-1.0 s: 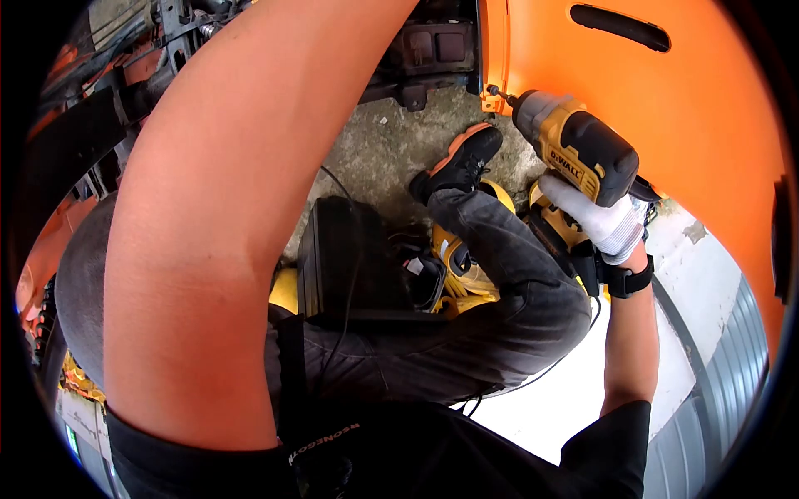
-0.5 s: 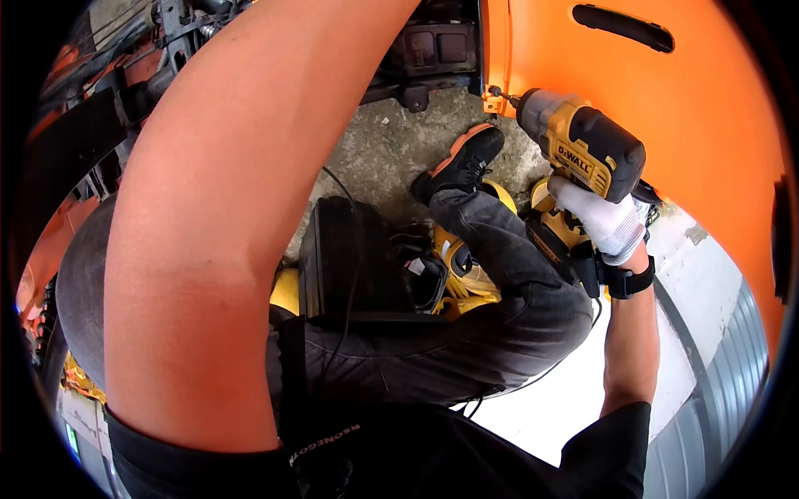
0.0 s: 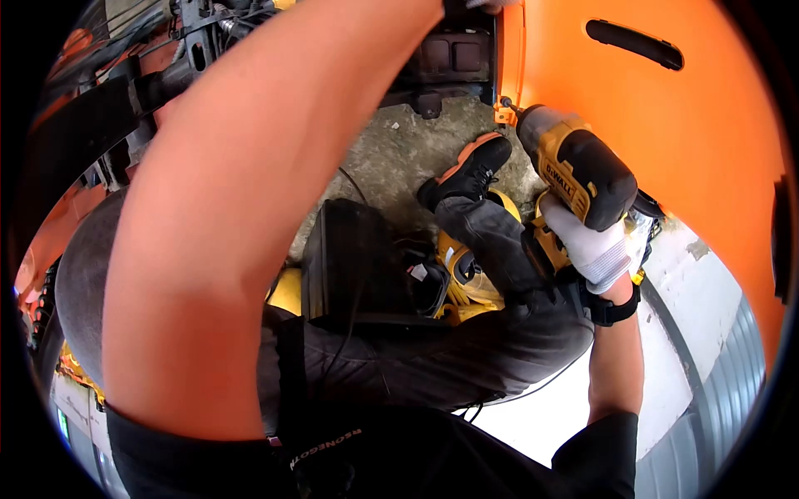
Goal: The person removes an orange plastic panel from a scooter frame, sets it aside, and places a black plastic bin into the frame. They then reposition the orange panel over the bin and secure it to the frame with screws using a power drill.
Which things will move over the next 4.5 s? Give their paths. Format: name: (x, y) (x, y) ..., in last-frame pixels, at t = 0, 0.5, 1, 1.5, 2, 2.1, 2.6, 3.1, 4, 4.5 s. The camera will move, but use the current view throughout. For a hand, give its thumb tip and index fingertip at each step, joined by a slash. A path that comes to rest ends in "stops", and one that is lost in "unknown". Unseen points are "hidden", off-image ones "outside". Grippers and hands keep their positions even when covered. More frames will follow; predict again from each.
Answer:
yellow and black DeWalt power drill: hidden (574, 178) (582, 175) (582, 174) (585, 171) (585, 171) (599, 157) (584, 170) (587, 162) (586, 164)

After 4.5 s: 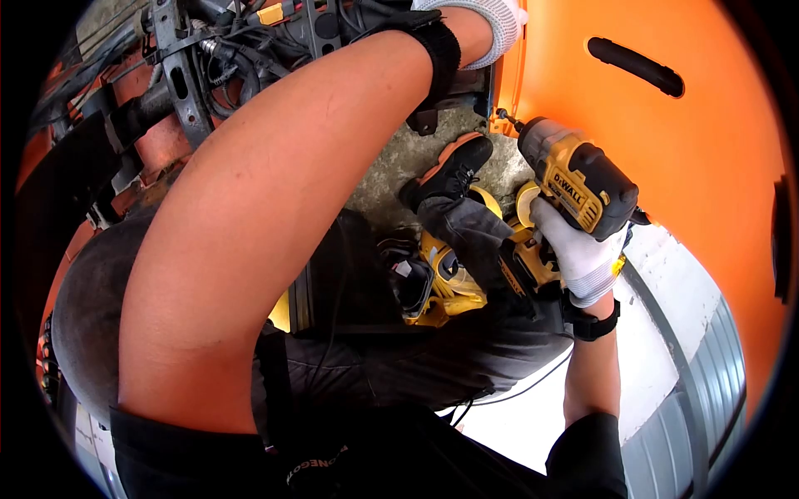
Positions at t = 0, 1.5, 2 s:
right hand: (543, 202)/(550, 180) (527, 210)/(538, 182) (534, 210)/(541, 183)

